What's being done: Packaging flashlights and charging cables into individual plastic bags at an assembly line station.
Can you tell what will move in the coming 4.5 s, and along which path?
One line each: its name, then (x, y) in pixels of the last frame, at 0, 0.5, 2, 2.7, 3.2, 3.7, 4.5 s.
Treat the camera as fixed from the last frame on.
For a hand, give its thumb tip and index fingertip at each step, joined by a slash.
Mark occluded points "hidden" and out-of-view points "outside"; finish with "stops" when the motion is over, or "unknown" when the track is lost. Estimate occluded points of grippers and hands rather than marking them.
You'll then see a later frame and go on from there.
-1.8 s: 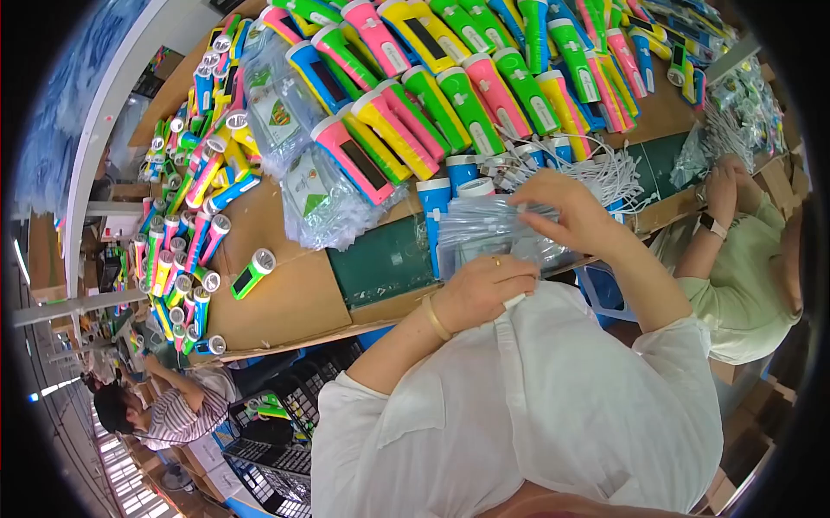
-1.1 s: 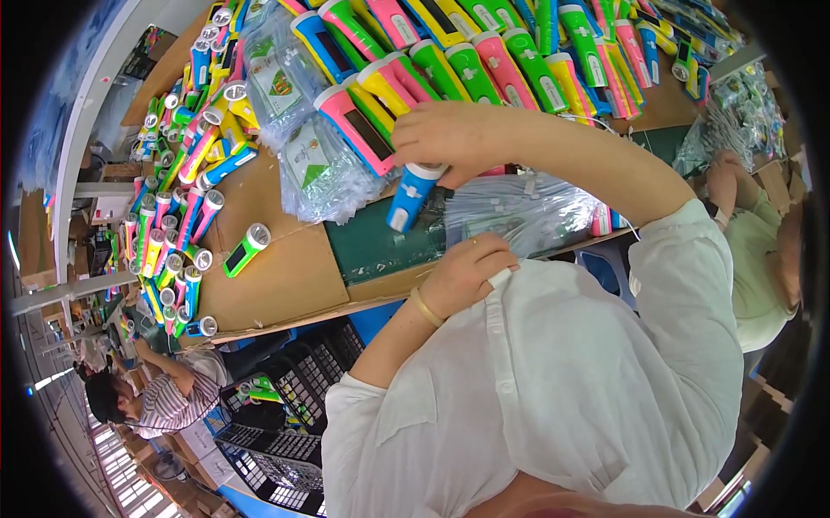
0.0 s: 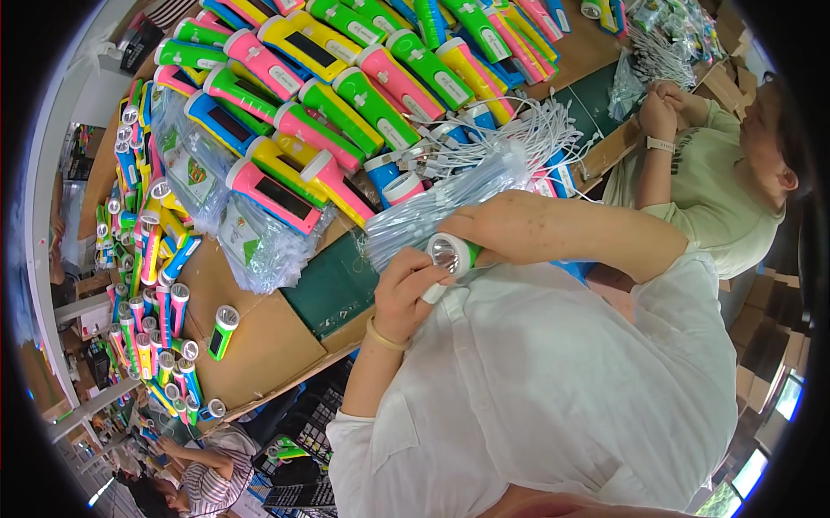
blue and green flashlight: (460, 255) (476, 249) (473, 251) (465, 259) (453, 278) (469, 263) (527, 1)
clear plastic zip bag: (469, 263) (478, 258) (476, 261) (470, 268) (459, 282) (462, 267) (544, 5)
white charging cable: hidden hidden (511, 190) (497, 227) (429, 262) hidden hidden
left hand: (451, 279)/(443, 272) (443, 273)/(432, 266) (439, 281)/(430, 276) (422, 283)/(405, 268) (414, 285)/(410, 275) (404, 285)/(402, 277) (422, 256)/(417, 247)
right hand: (481, 261)/(453, 236) (523, 114)/(525, 92) (555, 181)/(576, 198) (528, 230)/(560, 217) (440, 269)/(443, 254) (494, 235)/(495, 222) (569, 6)/outside

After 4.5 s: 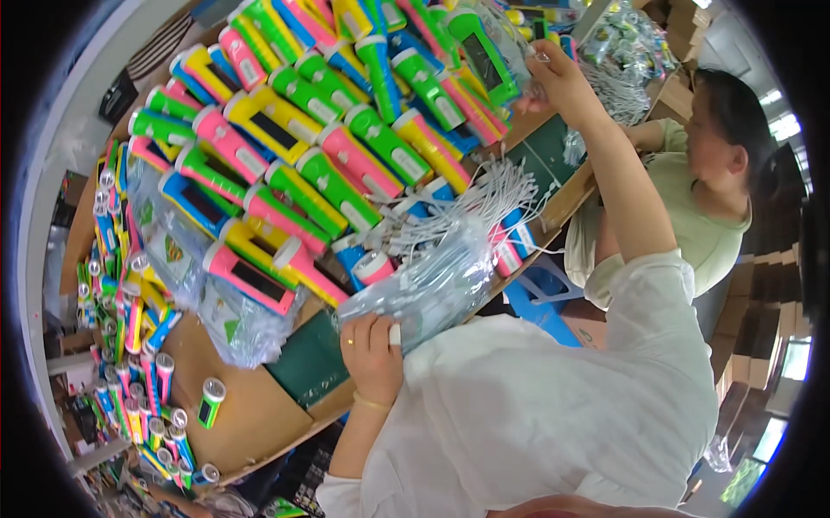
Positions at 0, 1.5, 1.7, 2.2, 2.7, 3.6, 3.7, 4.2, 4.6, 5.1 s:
pink and blue flashlight: (375, 269) (375, 269) (375, 269) (383, 260) (396, 246) (409, 340) (407, 343) (425, 325) stops
clear plastic zip bag: (428, 306) (401, 340) (407, 338) (428, 311) (439, 308) (418, 349) (419, 351) (430, 331) stops
white charging cable: hidden hidden hidden hidden hidden hidden hidden hidden (494, 199) (491, 160)
left hand: (394, 327)/(388, 320) (380, 354)/(375, 344) (385, 355)/(385, 345) (434, 355)/(444, 347) (419, 363)/(421, 357) (407, 363)/(397, 357) (406, 362)/(397, 355) (381, 351)/(369, 348) (385, 357)/(371, 354) (387, 357)/(375, 354)
right hand: (524, 60)/(521, 51) (412, 332)/(392, 338) (417, 335)/(406, 333) (382, 260)/(359, 269) (442, 240)/(398, 204) (439, 335)/(426, 323) (439, 337)/(424, 324) (497, 242)/(490, 228) (505, 198)/(503, 192) (519, 113)/(516, 123)

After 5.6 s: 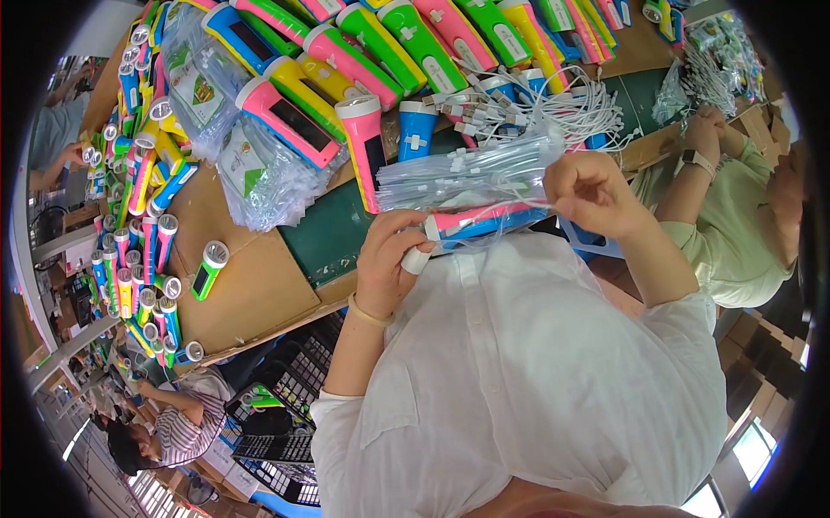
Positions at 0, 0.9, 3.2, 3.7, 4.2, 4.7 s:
pink and blue flashlight: (486, 223) (469, 225) hidden hidden hidden hidden
clear plastic zip bag: (489, 229) (472, 238) hidden hidden hidden hidden
clear plastic zip bag: hidden hidden (491, 213) (464, 223) (465, 225) (452, 221)
white charging cable: (516, 207) (473, 229) hidden hidden hidden hidden
left hand: (433, 244)/(422, 235) (440, 244)/(429, 231) (442, 210)/(435, 197) (435, 214)/(433, 198) (440, 216)/(439, 201) (414, 227)/(410, 219)
right hand: (557, 208)/(574, 204) (511, 243)/(518, 233) outside (473, 209)/(467, 200) (473, 209)/(464, 198) (469, 200)/(464, 192)

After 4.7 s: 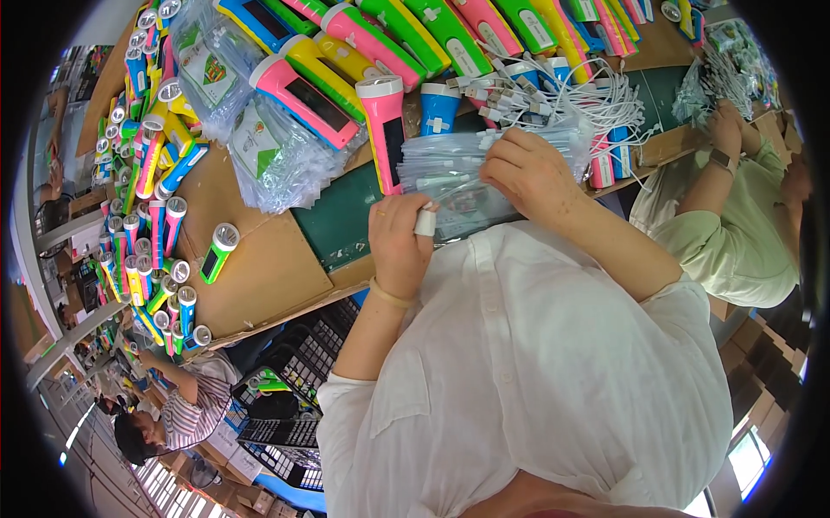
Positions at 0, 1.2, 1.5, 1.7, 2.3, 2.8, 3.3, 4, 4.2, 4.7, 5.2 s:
pink and yellow flashlight: (385, 132) (384, 140) (417, 109) (528, 149) (490, 203) (499, 212) (500, 213) (498, 210) (497, 211) (471, 225) (473, 229)
clear plastic zip bag: (472, 207) (489, 207) (494, 205) (495, 205) (502, 222) (505, 220) (503, 222) (499, 221) (498, 221) (474, 236) (461, 234)
white charging cable: hidden hidden hidden hidden hidden (522, 78) (654, 64) (592, 181) (551, 188) (458, 210) hidden
left hand: (432, 212)/(429, 204) (488, 240)/(500, 235) (476, 245)/(483, 239) (466, 239)/(474, 232) (459, 233)/(455, 224) (454, 230)/(448, 220) (449, 233)/(440, 225) (447, 232)/(438, 224) (444, 233)/(437, 225) (426, 234)/(418, 223) (417, 228)/(413, 218)
right hand: (490, 187)/(486, 178) (390, 119)/(358, 83) (447, 110)/(421, 42) (540, 164)/(509, 78) (511, 210)/(492, 177) (545, 119)/(532, 100) (676, 76)/(670, 89) (637, 171)/(632, 181) (585, 174)/(596, 181) (473, 224)/(476, 211) (470, 217)/(472, 203)

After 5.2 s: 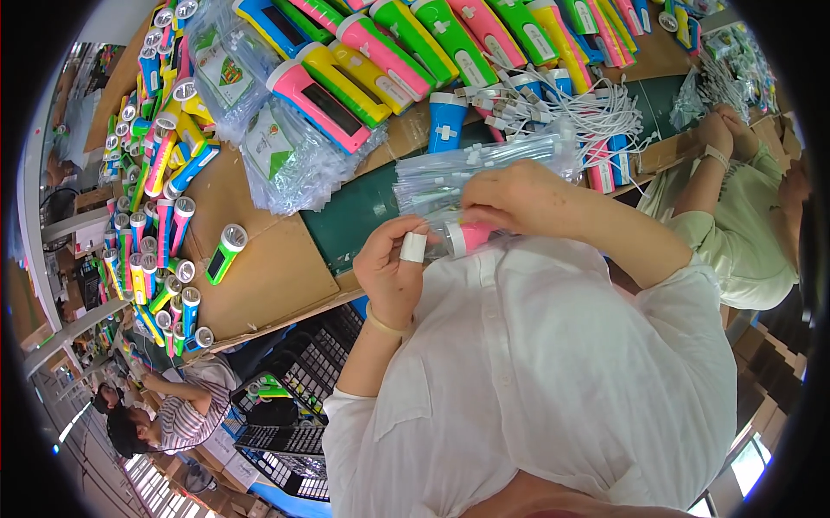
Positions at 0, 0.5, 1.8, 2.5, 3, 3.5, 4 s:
pink and yellow flashlight: (477, 233) (495, 223) hidden hidden hidden hidden hidden
blue and green flashlight: (446, 124) (446, 124) (446, 124) (446, 124) (446, 124) (429, 130) (492, 205)
clear plastic zip bag: (467, 237) (486, 226) hidden hidden hidden hidden hidden
clear plastic zip bag: hidden hidden (476, 210) (446, 234) (479, 211) (491, 215) (495, 230)
left hand: (424, 231)/(421, 222) (403, 221)/(407, 214) (453, 221)/(452, 211) (420, 244)/(415, 233) (425, 246)/(429, 233) (458, 262)/(473, 257) (464, 251)/(467, 243)
right hand: (475, 220)/(477, 207) (534, 204)/(537, 192) (484, 213)/(477, 194) (462, 228)/(435, 232) (484, 156)/(479, 141) (472, 115)/(447, 101) (518, 230)/(480, 185)

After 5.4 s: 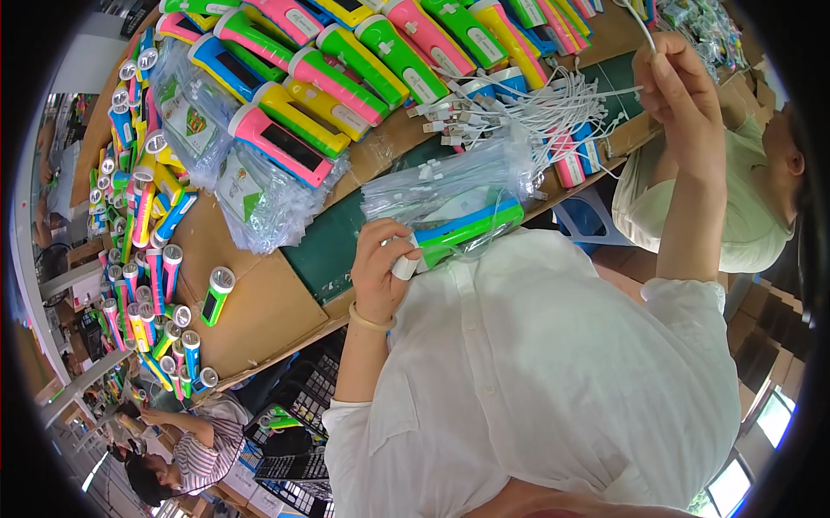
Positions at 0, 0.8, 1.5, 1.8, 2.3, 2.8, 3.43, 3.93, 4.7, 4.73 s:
blue and green flashlight: (467, 231) (459, 235) (437, 247) (445, 241) (458, 230) (418, 44) outside outside hidden hidden
clear plastic zip bag: (469, 234) (463, 242) (447, 252) (446, 249) (449, 237) (465, 53) (621, 40) outside hidden hidden
white charging cable: (641, 39) (493, 217) hidden hidden hidden (476, 84) (568, 109) hidden hidden hidden
left hand: (422, 249)/(409, 246) (410, 258)/(401, 252) (399, 255)/(392, 244) (398, 246)/(393, 234) (363, 232)/(362, 224) (393, 174)/(325, 109) (85, 221)/(261, 30) (457, 162)/(434, 114) (432, 209)/(433, 189) (432, 206)/(433, 188)
right hand: (651, 61)/(635, 48) (531, 224)/(532, 217) (450, 233)/(450, 222) (418, 255)/(408, 227) (484, 200)/(494, 193) (471, 153)/(459, 134) (524, 266)/(544, 192) (496, 10)/(477, 7) (499, 2)/outside (483, 37)/(470, 29)

